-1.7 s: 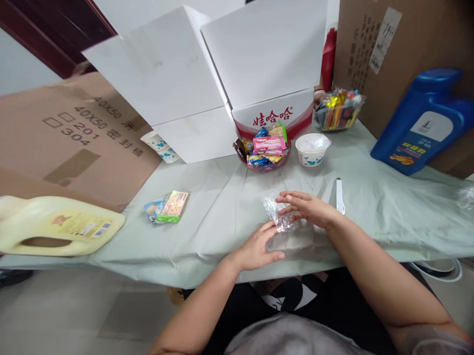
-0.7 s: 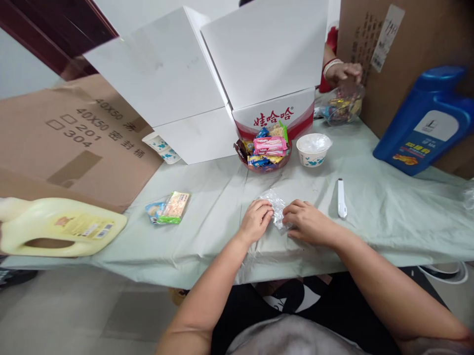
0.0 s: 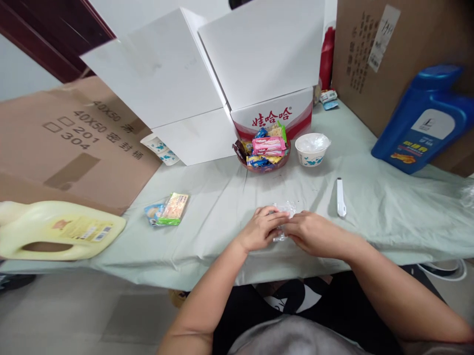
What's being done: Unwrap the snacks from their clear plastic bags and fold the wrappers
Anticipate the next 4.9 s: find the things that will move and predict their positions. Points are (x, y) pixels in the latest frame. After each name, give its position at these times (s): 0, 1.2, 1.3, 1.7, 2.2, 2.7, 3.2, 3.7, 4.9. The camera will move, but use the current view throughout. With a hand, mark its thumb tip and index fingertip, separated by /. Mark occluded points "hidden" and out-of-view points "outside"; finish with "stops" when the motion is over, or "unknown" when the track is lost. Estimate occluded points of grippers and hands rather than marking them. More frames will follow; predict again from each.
clear plastic wrapper: (283, 219) (288, 205) (287, 203) hidden hidden hidden hidden hidden hidden
small white paper cup with teal pattern: (311, 151) (311, 151) (311, 151) (311, 151) (311, 151) (318, 134) (333, 125) stops
red bowl of snacks: (264, 152) (264, 152) (264, 152) (264, 152) (264, 152) (264, 152) (264, 152) (266, 151) (281, 147)
green cracker packet: (173, 208) (173, 208) (173, 208) (173, 208) (173, 208) (173, 208) (173, 208) (173, 208) (183, 200)
clear plastic wrapper: (172, 209) (172, 209) (172, 209) (172, 209) (172, 209) (172, 209) (172, 209) (172, 209) (183, 200)
white utility knife: (341, 197) (341, 197) (341, 197) (341, 197) (341, 197) (341, 197) (341, 197) (341, 197) (338, 216)
left hand: (281, 231)/(291, 218) (280, 213)/(289, 214) (278, 205)/(288, 209) (322, 151)/(312, 151) (310, 178)/(309, 168) (333, 163)/(330, 157) (316, 167)/(317, 156) (236, 155)/(245, 151) (185, 208)/(180, 202)
right hand: (290, 234)/(287, 238) (294, 203)/(294, 203) (295, 204)/(293, 204) (289, 207)/(288, 203) (286, 208)/(284, 201) (286, 209)/(283, 205) (282, 214)/(280, 211) (282, 212)/(281, 209) (325, 194)/(331, 187)

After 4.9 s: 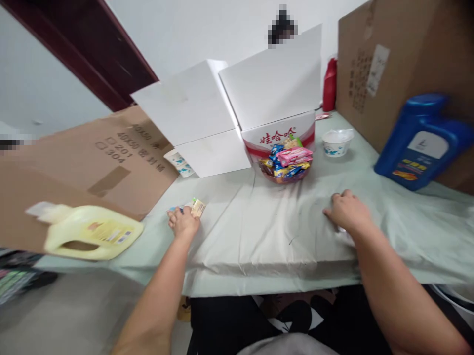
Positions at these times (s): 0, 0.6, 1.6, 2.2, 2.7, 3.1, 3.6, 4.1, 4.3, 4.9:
green cracker packet: (197, 208) (220, 206) (274, 220) (272, 213) (276, 220) (274, 217) (263, 210) (278, 165) (279, 169) (275, 163)
clear plastic wrapper: (197, 208) (221, 206) (272, 220) (277, 210) (277, 234) (275, 239) (275, 238) (271, 231) (271, 234) (264, 235)
white utility knife: (343, 232) (319, 208) (336, 213) stops
left hand: (198, 216)/(194, 210) (225, 208)/(216, 201) (254, 213)/(254, 211) (250, 218)/(255, 215) (271, 262)/(269, 263) (262, 227)/(267, 218) (261, 212)/(267, 205) (269, 161)/(280, 158) (274, 165)/(287, 158) (243, 207)/(244, 200)
right hand: (329, 208)/(336, 202) (321, 207)/(316, 203) (307, 212)/(306, 204) (314, 203)/(314, 206) (296, 238)/(299, 241) (291, 230)/(291, 205) (288, 231)/(289, 210) (284, 230)/(287, 211) (283, 229)/(286, 211) (277, 237)/(282, 211)

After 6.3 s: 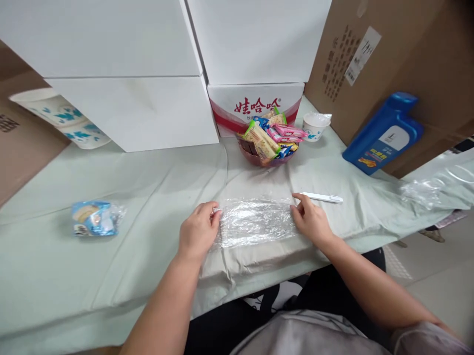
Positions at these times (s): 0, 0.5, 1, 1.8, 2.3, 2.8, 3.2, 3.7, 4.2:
clear plastic wrapper: (257, 222) (253, 227) (259, 228) (268, 232) (268, 230) (290, 249) (271, 226) (266, 217) (271, 231)
left hand: (216, 212)/(217, 206) (213, 213)/(211, 204) (238, 237)/(231, 210) (227, 239)/(226, 242) (225, 223)/(225, 219) (279, 272)/(285, 245) (278, 274)/(283, 247) (273, 265)/(281, 250) (263, 250)/(274, 240)
right hand: (294, 207)/(293, 197) (293, 220)/(290, 211) (290, 261)/(286, 215) (312, 223)/(306, 222) (308, 224)/(310, 220) (314, 257)/(307, 248) (269, 193)/(263, 199) (276, 276)/(263, 230) (287, 256)/(273, 253)

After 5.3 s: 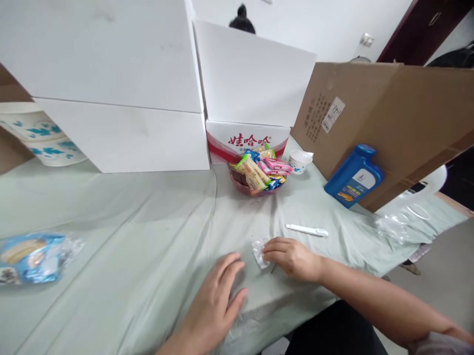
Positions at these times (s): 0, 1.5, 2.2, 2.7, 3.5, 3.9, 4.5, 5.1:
blue snack packet: (31, 259) (59, 246) (253, 245) (256, 243) (272, 245) (270, 251) (262, 266) (275, 269)
clear plastic wrapper: (40, 258) (64, 245) (251, 242) (254, 241) (266, 246) (270, 251) (248, 260) (268, 276)
white utility knife: (307, 230) (297, 232) (295, 234) (300, 236) (329, 245) stops
left hand: (242, 289)/(248, 268) (83, 243)/(66, 228) (247, 256)/(245, 239) (245, 252)/(248, 243) (220, 248)/(219, 245) (247, 251)/(253, 249) (215, 238)/(219, 237) (256, 252)/(262, 249)
right hand: (275, 260)/(260, 259) (296, 228)/(295, 227) (286, 231)/(280, 224) (296, 233)/(289, 229) (306, 228)/(303, 221) (288, 248)/(280, 242) (272, 268)/(261, 250) (295, 275)/(286, 263)

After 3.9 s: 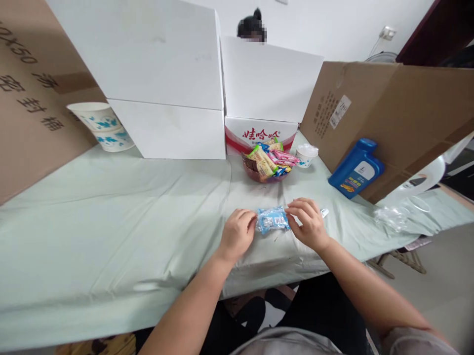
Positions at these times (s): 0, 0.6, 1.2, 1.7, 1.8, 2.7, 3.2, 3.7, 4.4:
blue snack packet: (273, 220) (265, 234) (276, 236) (276, 237) (272, 243) (271, 148) stops
clear plastic wrapper: (272, 220) (253, 227) (269, 241) (271, 242) (274, 251) (272, 238) (267, 242) (272, 232) (268, 223)
left hand: (254, 219)/(259, 219) (230, 207)/(232, 208) (261, 222)/(266, 222) (272, 261)/(269, 224) (269, 265)/(267, 223) (269, 259)/(265, 223) (250, 231)/(250, 224) (252, 235)/(248, 216) (239, 235)/(227, 233)
right hand: (287, 218)/(280, 213) (274, 237)/(265, 222) (292, 240)/(285, 233) (291, 248)/(283, 237) (281, 250)/(268, 229) (268, 222)/(260, 213) (277, 230)/(270, 222) (284, 208)/(284, 196) (307, 237)/(300, 241)

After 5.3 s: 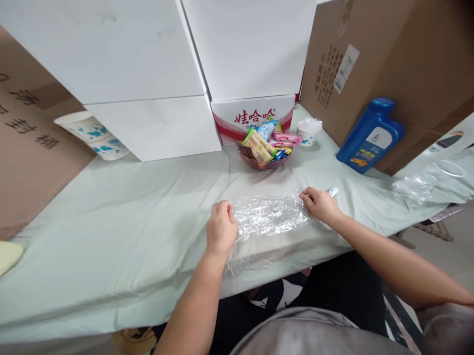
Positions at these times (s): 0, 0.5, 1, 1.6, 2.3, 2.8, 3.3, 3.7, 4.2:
clear plastic wrapper: (268, 215) (276, 214) (266, 216) (275, 223) (274, 228) (280, 228) (268, 215) (264, 215) (263, 218)
left hand: (227, 211)/(232, 208) (252, 217)/(255, 210) (260, 226)/(258, 207) (250, 255)/(248, 247) (236, 223)/(238, 223) (285, 244)/(282, 222) (291, 258)/(292, 231) (287, 252)/(287, 226) (284, 249)/(284, 235)
right hand: (302, 196)/(301, 199) (298, 196)/(301, 197) (276, 234)/(270, 208) (311, 238)/(306, 237) (308, 218)/(307, 215) (312, 227)/(316, 229) (278, 202)/(272, 207) (261, 200)/(256, 199) (259, 208)/(251, 198)

